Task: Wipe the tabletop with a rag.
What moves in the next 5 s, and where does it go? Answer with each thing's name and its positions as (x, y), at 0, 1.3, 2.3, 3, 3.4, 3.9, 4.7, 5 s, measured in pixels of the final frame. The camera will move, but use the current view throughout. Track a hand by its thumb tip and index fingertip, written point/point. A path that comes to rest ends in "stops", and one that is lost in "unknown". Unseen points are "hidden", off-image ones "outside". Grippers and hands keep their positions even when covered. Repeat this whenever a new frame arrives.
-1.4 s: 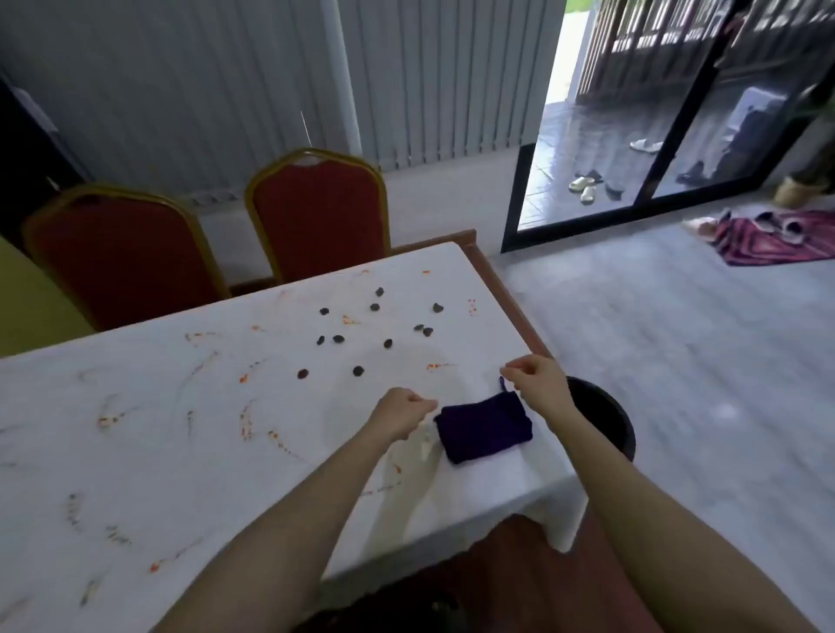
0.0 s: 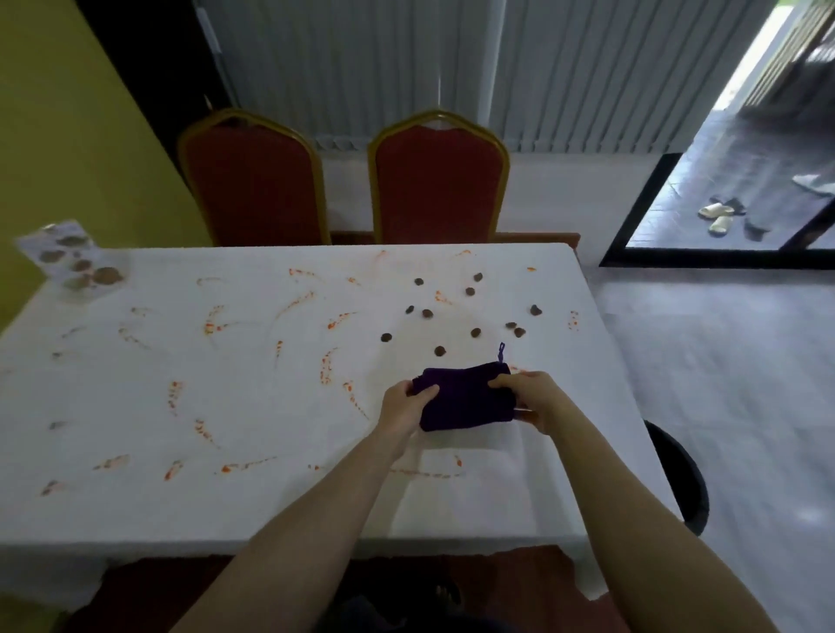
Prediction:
purple rag: (465, 397) (41, 443) (72, 399) (30, 404) (1, 474) outside (29, 452) (114, 336)
left hand: (435, 387)/(429, 388) (6, 430)/(10, 428) outside outside outside outside outside outside
right hand: (490, 387)/(495, 386) (61, 434)/(84, 422) (70, 423)/(80, 396) (30, 424)/(39, 401) (5, 498)/outside outside (33, 477)/(37, 450) (116, 353)/(128, 329)

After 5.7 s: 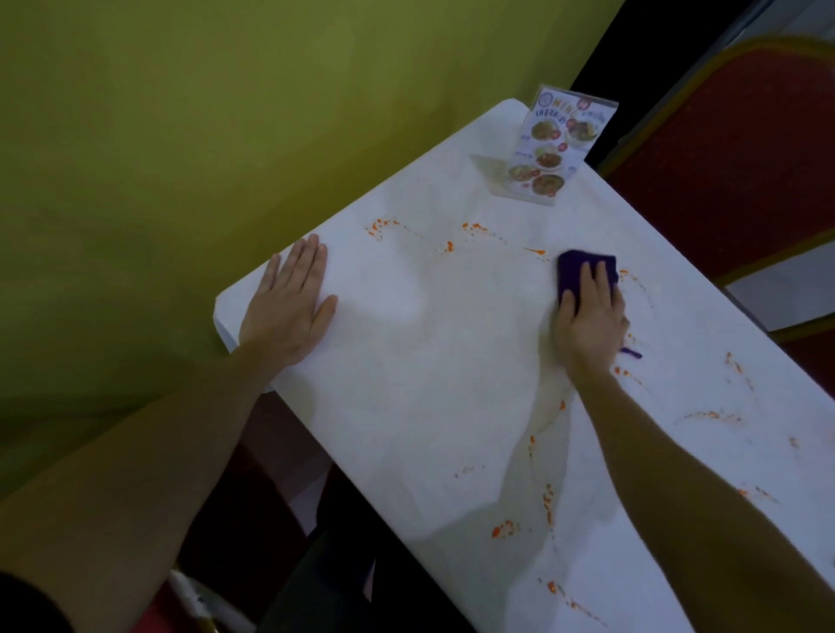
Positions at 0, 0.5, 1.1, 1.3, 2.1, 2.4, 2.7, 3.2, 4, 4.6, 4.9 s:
purple rag: (587, 279) (450, 294) (420, 283) (486, 269) (459, 218) (387, 283) (533, 328) (522, 483) (628, 511) (608, 480) (723, 422)
left hand: (331, 294)/(317, 247) (334, 295)/(318, 248) (332, 296)/(317, 250) (332, 293)/(310, 245) (331, 294)/(309, 247) (327, 295)/(315, 248) (346, 318)/(352, 275) (418, 372)/(429, 327) (421, 372)/(433, 324) (494, 322)/(505, 285) (501, 322)/(510, 282)
right hand: (569, 295)/(587, 268) (446, 330)/(445, 292) (418, 316)/(414, 280) (478, 297)/(481, 263) (450, 241)/(455, 207) (385, 317)/(383, 279) (515, 352)/(531, 319) (497, 517)/(518, 475) (596, 522)/(629, 495) (583, 506)/(609, 469) (694, 430)/(729, 412)

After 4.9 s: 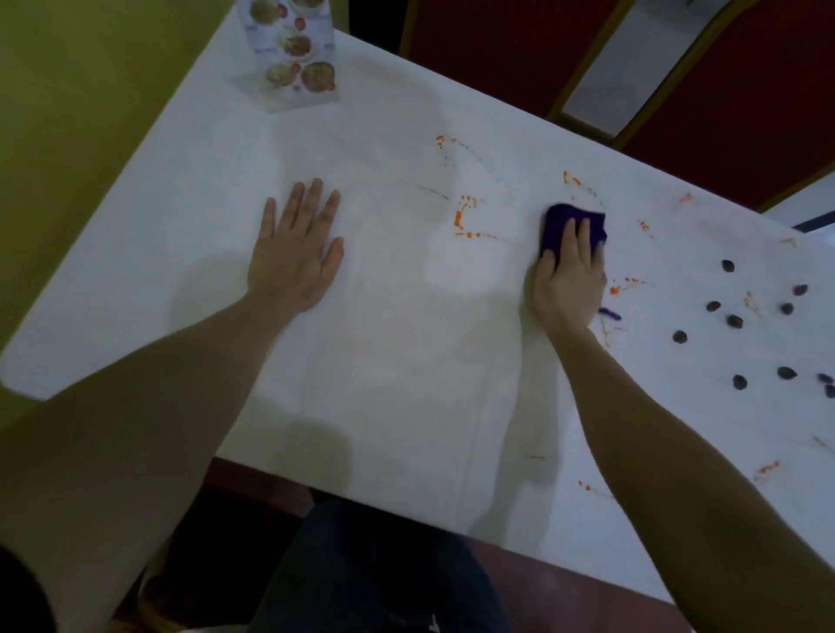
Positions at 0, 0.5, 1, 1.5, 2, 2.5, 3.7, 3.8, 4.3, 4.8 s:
purple rag: (573, 235) (488, 278) (469, 138) (545, 170) (397, 135) (487, 169) (475, 384) (534, 413) (603, 371) (743, 477)
left hand: (336, 240)/(329, 197) (337, 237)/(331, 196) (335, 237)/(311, 189) (335, 235)/(313, 188) (335, 234)/(312, 187) (334, 234)/(310, 189) (354, 255)/(354, 212) (397, 275)/(398, 231) (500, 370)/(500, 320) (533, 414)/(524, 360)
right hand: (551, 254)/(576, 223) (485, 316)/(485, 274) (457, 166)/(463, 128) (534, 195)/(544, 157) (402, 171)/(392, 131) (482, 197)/(481, 158) (460, 426)/(472, 379) (513, 454)/(530, 408) (577, 398)/(602, 360) (714, 501)/(737, 464)

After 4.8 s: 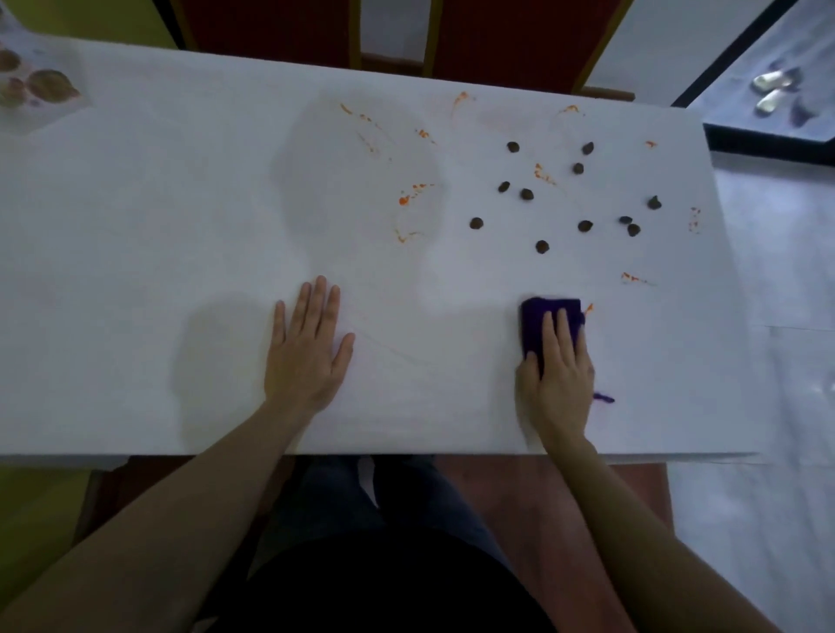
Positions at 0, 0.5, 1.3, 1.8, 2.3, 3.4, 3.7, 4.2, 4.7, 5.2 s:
purple rag: (552, 330) (490, 365) (542, 359) (545, 305) (685, 372) (678, 260) (723, 268) (678, 239) (670, 138) (679, 184)
left hand: (346, 335)/(329, 290) (348, 337)/(331, 293) (420, 352)/(405, 303) (421, 351)/(404, 302) (514, 342)/(502, 295) (611, 302)/(594, 257) (608, 295)/(589, 252) stops
right hand: (531, 360)/(549, 322) (485, 408)/(487, 363) (536, 398)/(539, 355) (528, 333)/(542, 294) (659, 392)/(680, 361) (664, 288)/(673, 253) (707, 291)/(724, 259) (670, 267)/(678, 231) (657, 160)/(666, 131) (675, 207)/(676, 176)

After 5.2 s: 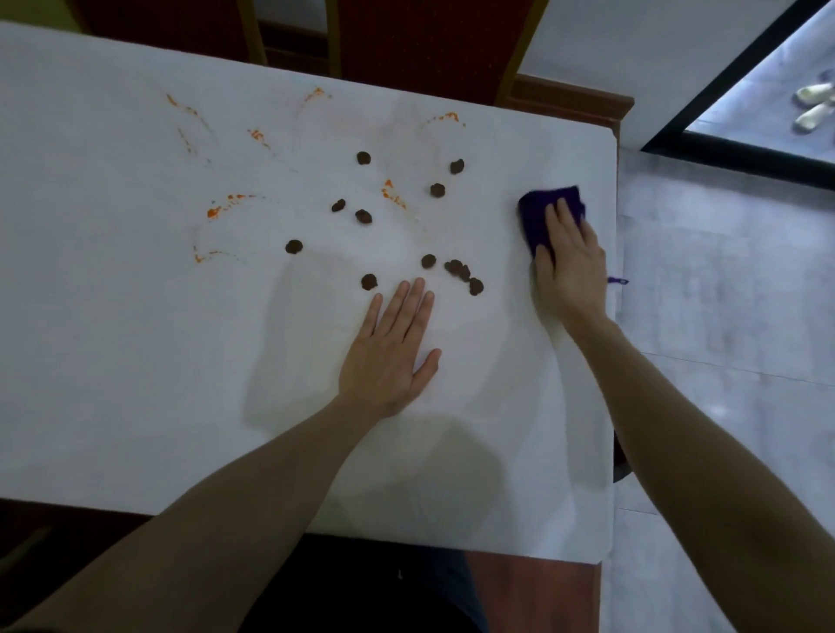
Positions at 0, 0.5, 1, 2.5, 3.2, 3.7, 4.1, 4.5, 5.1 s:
purple rag: (552, 219) (530, 257) (419, 183) (438, 111) (397, 119) (342, 200) (350, 108) (271, 179) (224, 126)
small brown scrap: (437, 191) (437, 191) (387, 206) (340, 276) stops
small brown scrap: (457, 166) (457, 166) (386, 184) (354, 264) stops
left hand: (434, 347)/(422, 293) (409, 342)/(404, 290) (204, 307)/(171, 265) (160, 223)/(140, 182) (159, 222)/(143, 181) (145, 235)/(121, 194) stops
right hand: (543, 248)/(553, 209) (521, 285)/(530, 245) (411, 214)/(417, 173) (423, 134)/(442, 100) (385, 147)/(398, 111) (352, 233)/(343, 192) (339, 136)/(351, 97) (279, 213)/(268, 176) (227, 163)/(219, 123)

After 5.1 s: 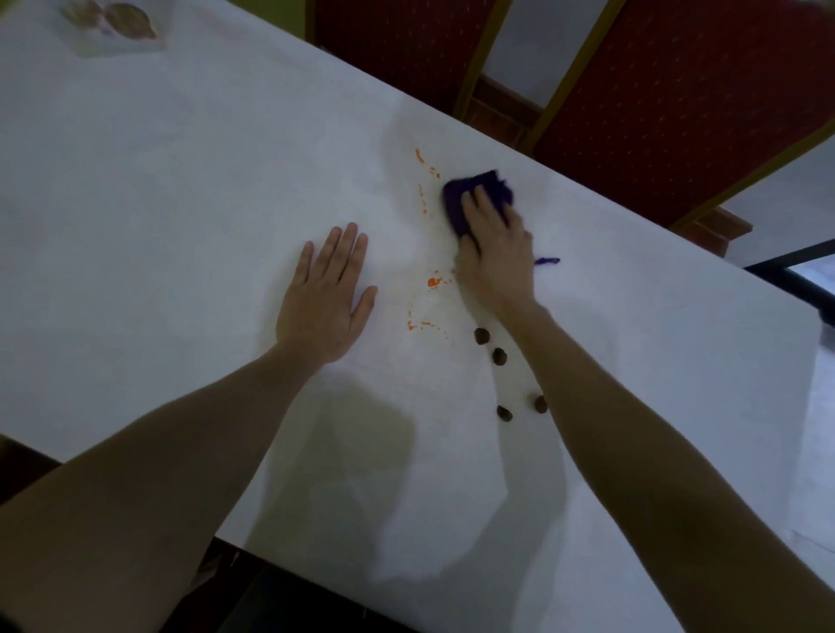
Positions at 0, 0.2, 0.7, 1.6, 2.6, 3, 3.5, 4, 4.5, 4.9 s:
purple rag: (478, 204) (487, 260) (470, 184) (377, 183) (474, 257) (396, 237) (492, 278) (460, 312) (615, 416) (662, 424)
small brown scrap: (481, 335) (481, 335) (481, 335) (481, 335) (481, 335) (481, 335) (546, 316) (539, 295) stops
small brown scrap: (500, 356) (500, 356) (500, 356) (500, 356) (500, 356) (500, 356) (531, 352) (503, 332) hidden hidden
small brown scrap: (571, 426) (571, 426) (571, 426) (571, 426) (571, 426) (571, 426) (571, 426) (571, 426) (665, 483) hidden
small brown scrap: (569, 404) (569, 404) (569, 404) (569, 404) (569, 404) (569, 404) (569, 404) (569, 404) (662, 469) hidden
small brown scrap: (587, 397) (587, 397) (587, 397) (587, 397) (587, 397) (587, 397) (587, 397) (587, 397) (658, 450) hidden
left hand: (370, 285)/(357, 236) (370, 283)/(357, 235) (369, 284)/(356, 235) (298, 265)/(277, 218) (294, 268)/(277, 220) (290, 303)/(272, 257) (299, 329)/(279, 280) (335, 342)/(322, 290) (456, 384)/(449, 330) (495, 399)/(485, 343)
right hand: (467, 239)/(470, 197) (484, 297)/(481, 255) (459, 218)/(461, 177) (379, 220)/(372, 178) (463, 290)/(470, 248) (385, 272)/(391, 227) (472, 307)/(491, 266) (441, 343)/(457, 300) (588, 438)/(617, 400) (658, 448)/(679, 403)

